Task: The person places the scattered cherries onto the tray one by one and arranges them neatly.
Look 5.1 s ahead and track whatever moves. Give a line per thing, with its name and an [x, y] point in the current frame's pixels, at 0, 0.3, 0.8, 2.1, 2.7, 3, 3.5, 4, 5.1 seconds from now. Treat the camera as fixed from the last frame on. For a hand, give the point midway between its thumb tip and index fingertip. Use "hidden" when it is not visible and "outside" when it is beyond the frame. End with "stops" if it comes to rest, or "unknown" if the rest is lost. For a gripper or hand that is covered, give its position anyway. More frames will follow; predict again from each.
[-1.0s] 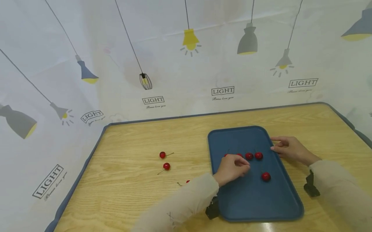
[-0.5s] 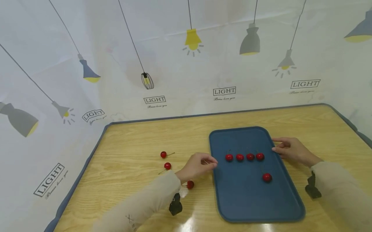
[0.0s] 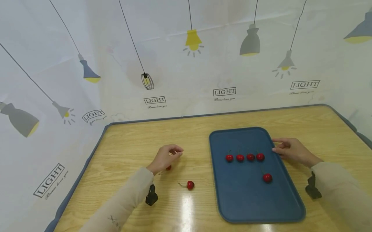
red cherry with stem: [164, 155] [164, 155] [164, 155] [165, 154] [164, 154] [166, 156] [171, 160] [185, 161] [221, 175]
left hand: [184, 151] [175, 148] [172, 152] [176, 153] [176, 152] [176, 152] [180, 149] [188, 149] [225, 162]

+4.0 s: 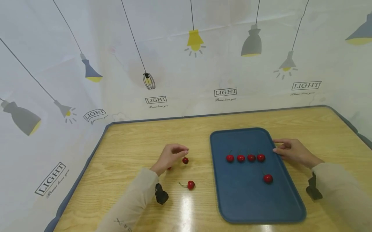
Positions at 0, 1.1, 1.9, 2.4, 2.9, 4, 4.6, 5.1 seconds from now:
red cherry with stem: [185, 160] [221, 175] [248, 183] [253, 181] [257, 180] stops
left hand: [188, 149] [226, 162] [248, 169] [251, 168] stops

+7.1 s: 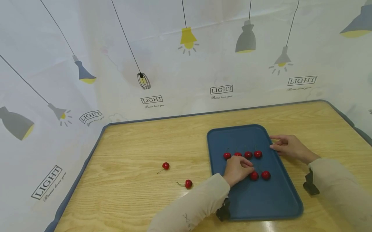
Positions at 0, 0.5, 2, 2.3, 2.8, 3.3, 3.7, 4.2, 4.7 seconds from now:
left hand: [251, 165] [249, 165] [248, 167] [247, 166] [234, 163] [198, 159] [178, 154] [170, 158] [168, 162]

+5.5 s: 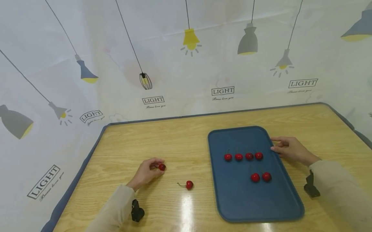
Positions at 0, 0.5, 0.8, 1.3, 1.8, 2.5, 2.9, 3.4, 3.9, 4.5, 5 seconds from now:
red cherry with stem: [162, 167] [167, 167] [168, 165] [171, 166] [170, 165] [173, 161] [182, 164] [198, 172] [216, 178] [232, 180] [238, 179]
left hand: [166, 164] [168, 164] [169, 164] [170, 161] [168, 160] [171, 155] [181, 155] [199, 161] [218, 166] [233, 167] [240, 166]

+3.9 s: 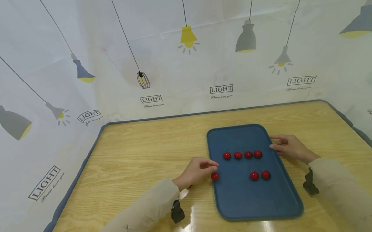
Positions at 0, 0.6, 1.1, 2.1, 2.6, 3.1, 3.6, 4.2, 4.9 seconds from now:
red cherry with stem: [215, 177] [231, 178] [237, 178] [242, 177] stops
left hand: [216, 164] [232, 166] [238, 165] stops

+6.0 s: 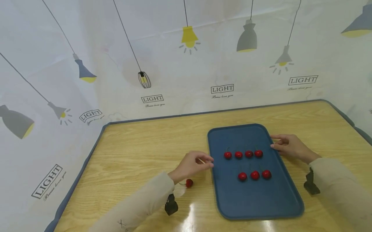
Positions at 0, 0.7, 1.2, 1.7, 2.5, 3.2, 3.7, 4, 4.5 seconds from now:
red cherry with stem: [189, 183] [189, 183] [189, 183] [189, 181] [191, 170] [191, 164] [194, 160] [194, 160] [204, 167]
left hand: [212, 161] [189, 171] [189, 178] [188, 177] [189, 168] [188, 158] [190, 157] [191, 156] [202, 157]

